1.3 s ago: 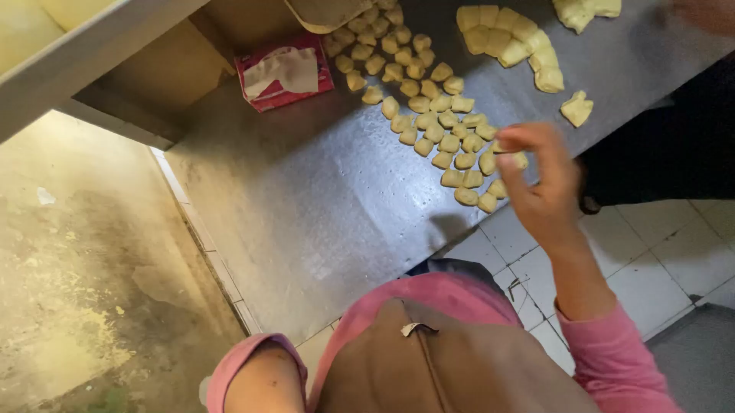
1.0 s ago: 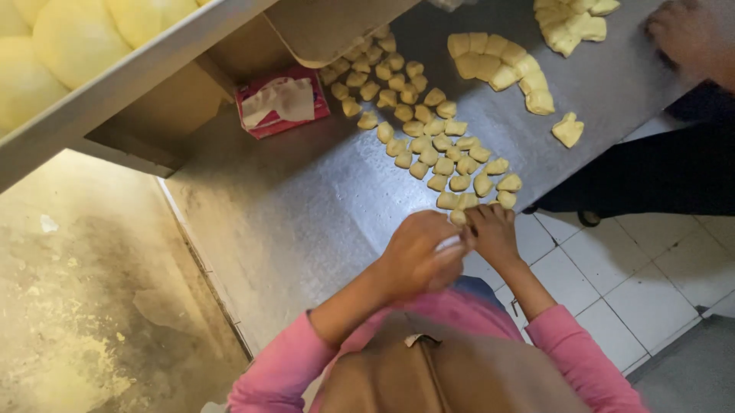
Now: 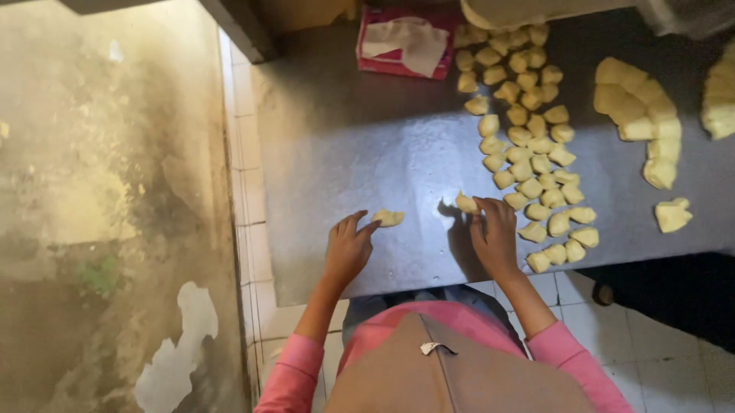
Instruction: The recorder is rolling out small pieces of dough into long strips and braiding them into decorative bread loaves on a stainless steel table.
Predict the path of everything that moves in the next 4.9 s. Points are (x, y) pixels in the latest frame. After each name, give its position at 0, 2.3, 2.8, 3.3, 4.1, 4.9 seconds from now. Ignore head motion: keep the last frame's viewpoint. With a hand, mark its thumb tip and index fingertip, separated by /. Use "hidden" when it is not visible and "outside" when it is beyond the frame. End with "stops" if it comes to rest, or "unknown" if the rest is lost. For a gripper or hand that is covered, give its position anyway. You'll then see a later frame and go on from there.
small dough piece: (388, 218) (378, 237) (370, 210) (365, 189) hidden (373, 250)
small dough piece: (466, 203) (451, 189) stops
left hand: (366, 236)/(378, 219) (363, 213)/(365, 223) unknown

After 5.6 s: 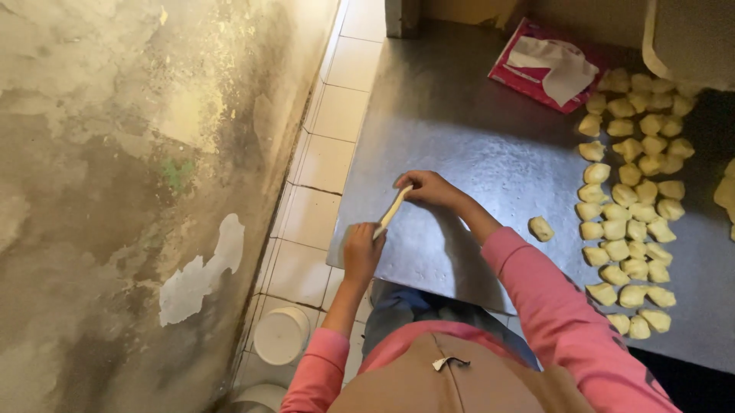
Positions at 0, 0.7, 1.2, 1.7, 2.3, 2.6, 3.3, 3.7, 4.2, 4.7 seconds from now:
small dough piece: (393, 210) (385, 219) (372, 238) (394, 222) (394, 222) (394, 222) (394, 222) (394, 222) (385, 220) (399, 206)
small dough piece: (541, 228) (541, 228) (522, 223) (496, 221) (467, 218) (471, 225) (481, 240) (427, 230) (402, 226) (408, 228)
left hand: (386, 231)/(380, 228) (375, 259)/(370, 241) (427, 224)/(417, 191) (430, 219)/(428, 187) (512, 242)/(518, 212) (496, 236)/(495, 203) (456, 249)/(465, 224) (419, 214)/(422, 197) (404, 196)/(405, 190) (402, 219)/(404, 191)
right hand: (404, 198)/(397, 189) (415, 214)/(408, 204) (518, 238)/(515, 223) (455, 184)/(475, 156) (461, 243)/(476, 201) (460, 248)/(484, 209) (495, 256)/(501, 239) (435, 264)/(438, 255) (400, 259)/(405, 251) (524, 280)/(535, 270)

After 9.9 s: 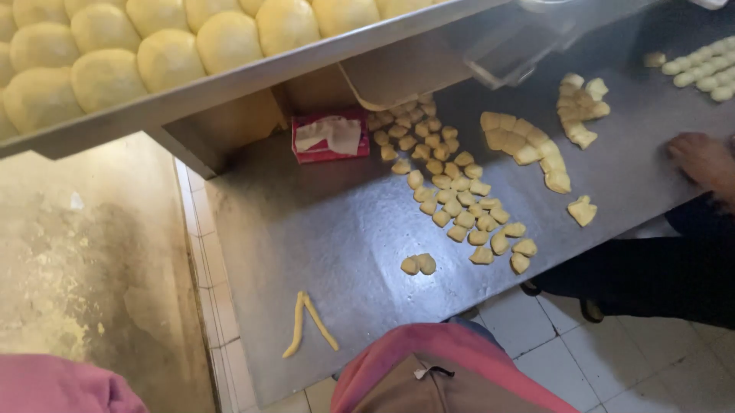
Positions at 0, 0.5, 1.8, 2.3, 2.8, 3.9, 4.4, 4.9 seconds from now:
small dough piece: (410, 265) (406, 265) hidden (358, 295) hidden (371, 271) (384, 293) (389, 289)
small dough piece: (426, 264) (421, 264) (448, 267) stops

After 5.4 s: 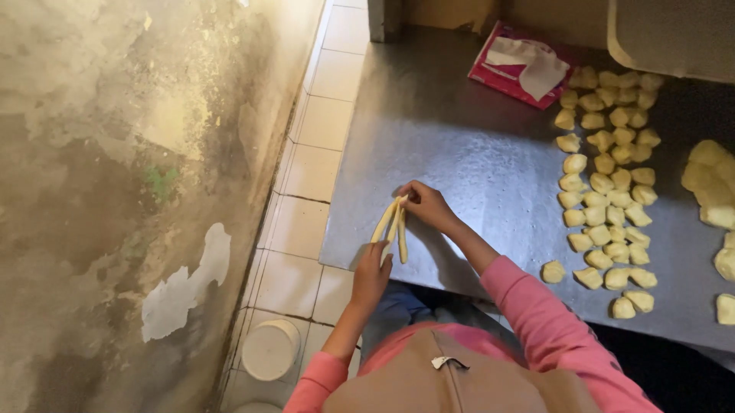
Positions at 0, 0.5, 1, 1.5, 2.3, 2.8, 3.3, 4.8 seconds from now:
small dough piece: (384, 220) (384, 220) (376, 203) hidden hidden hidden hidden hidden
small dough piece: (403, 235) (403, 235) (399, 211) hidden hidden hidden hidden hidden
braided dough loaf: hidden hidden hidden (382, 188) (391, 195) (389, 196) (389, 202) (385, 207)
left hand: (391, 256)/(389, 242) (386, 253)/(384, 240) (368, 216)/(362, 212) (359, 167)/(355, 168) (387, 226)/(393, 219) (358, 202)/(359, 179) (389, 234)/(388, 223) (357, 238)/(361, 231)
right hand: (400, 206)/(400, 196) (405, 207)/(406, 202) (397, 238)/(406, 235) (382, 188)/(382, 189) (426, 200)/(424, 206) (378, 209)/(380, 208) (410, 229)/(416, 228) (373, 239)/(374, 232)

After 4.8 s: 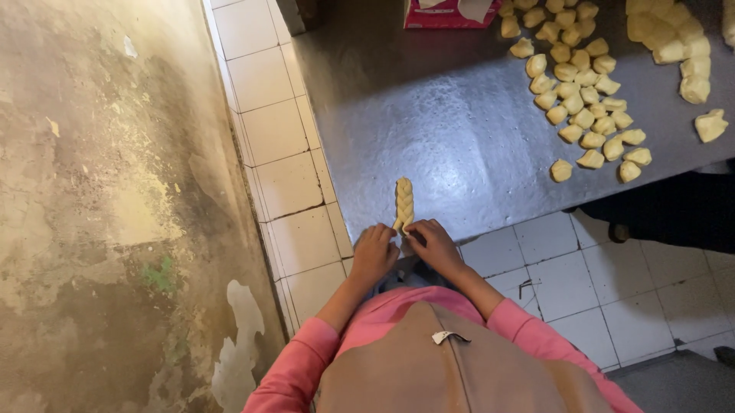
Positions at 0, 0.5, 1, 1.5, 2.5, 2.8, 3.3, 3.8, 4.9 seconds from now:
braided dough loaf: (404, 204) (403, 203) (406, 203) (407, 201) (406, 201) (408, 200) (407, 196) (374, 158) (331, 142)
left hand: (393, 246)/(394, 237) (406, 235)/(404, 231) (405, 240)/(410, 234) (403, 243)/(412, 233) (408, 243)/(410, 233) (411, 212)/(412, 205) (401, 174)/(406, 171) (366, 129)/(370, 124) (346, 162)/(343, 157)
right hand: (408, 239)/(405, 232) (413, 254)/(409, 248) (419, 236)/(418, 227) (416, 231)/(414, 231) (424, 253)/(417, 247) (419, 238)/(413, 217) (405, 224)/(419, 198) (383, 186)/(387, 167) (432, 203)/(438, 169)

